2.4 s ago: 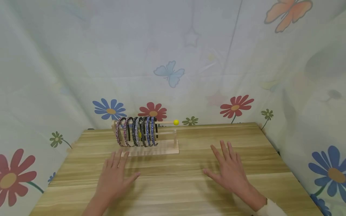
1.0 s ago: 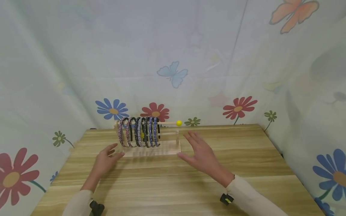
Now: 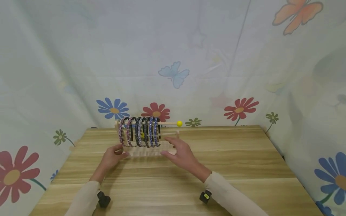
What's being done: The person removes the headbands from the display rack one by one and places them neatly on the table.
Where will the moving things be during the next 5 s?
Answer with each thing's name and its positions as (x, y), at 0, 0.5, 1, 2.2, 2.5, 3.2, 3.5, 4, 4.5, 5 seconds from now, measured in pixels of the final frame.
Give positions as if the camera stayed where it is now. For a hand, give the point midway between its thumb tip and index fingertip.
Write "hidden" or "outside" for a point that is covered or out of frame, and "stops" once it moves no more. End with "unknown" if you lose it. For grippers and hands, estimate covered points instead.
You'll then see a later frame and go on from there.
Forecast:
blue rhinestone headband: (157, 131) (157, 131) (157, 131) (161, 128) (164, 126) (169, 121) (171, 119) (178, 115) (188, 113) (208, 113)
right hand: (159, 143) (156, 141) (153, 140) (158, 137) (161, 136) (165, 131) (168, 129) (173, 125) (183, 122) (200, 120)

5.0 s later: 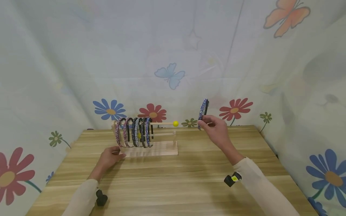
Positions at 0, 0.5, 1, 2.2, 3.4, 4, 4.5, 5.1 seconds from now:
blue rhinestone headband: (204, 113) (219, 117) (233, 121) (249, 134) (248, 139) (246, 141) stops
right hand: (196, 120) (209, 121) (220, 121) (236, 132) (233, 136) (230, 137) (232, 132) (218, 122)

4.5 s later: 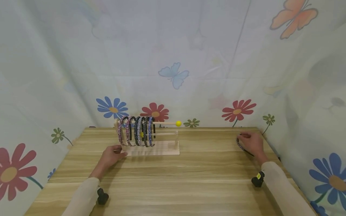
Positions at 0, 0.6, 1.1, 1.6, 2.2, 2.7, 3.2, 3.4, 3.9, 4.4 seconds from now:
blue-violet rhinestone headband: (151, 131) (151, 131) (151, 131) (151, 131) (151, 131) (151, 131) (151, 131) (151, 131) (155, 129) (160, 125)
right hand: (234, 134) (221, 123) (196, 125) (174, 130) (156, 137) (149, 139) (147, 139) (147, 139) (153, 137) (157, 134)

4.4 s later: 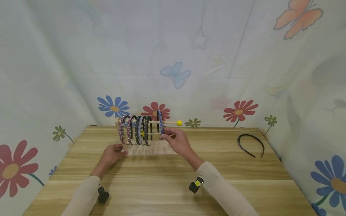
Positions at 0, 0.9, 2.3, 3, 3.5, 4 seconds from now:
blue-violet rhinestone headband: (161, 124) (167, 118) (196, 116) (212, 124) (219, 132) (224, 136)
right hand: (158, 133) (164, 126) (188, 120) (200, 124) (205, 130) (209, 133)

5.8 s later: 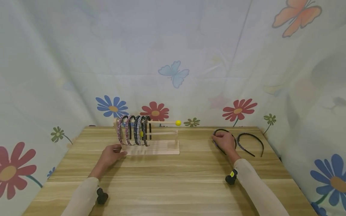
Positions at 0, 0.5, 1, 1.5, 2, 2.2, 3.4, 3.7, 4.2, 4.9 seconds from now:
right hand: (209, 135) (209, 136) (208, 137) (209, 130) (199, 123) (195, 123) (152, 135) (147, 137) (142, 139) (142, 138)

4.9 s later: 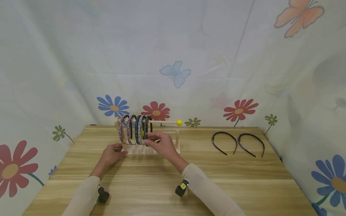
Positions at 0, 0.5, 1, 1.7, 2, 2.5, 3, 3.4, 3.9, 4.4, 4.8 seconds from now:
dark gray rhinestone headband: (148, 129) (149, 129) (155, 126) (161, 122) (163, 119) (169, 116) (179, 114) (185, 115) (193, 121) (196, 129) (197, 133)
right hand: (143, 138) (144, 137) (152, 134) (159, 130) (162, 128) (167, 125) (176, 123) (180, 123) (185, 124) (186, 129) (185, 132)

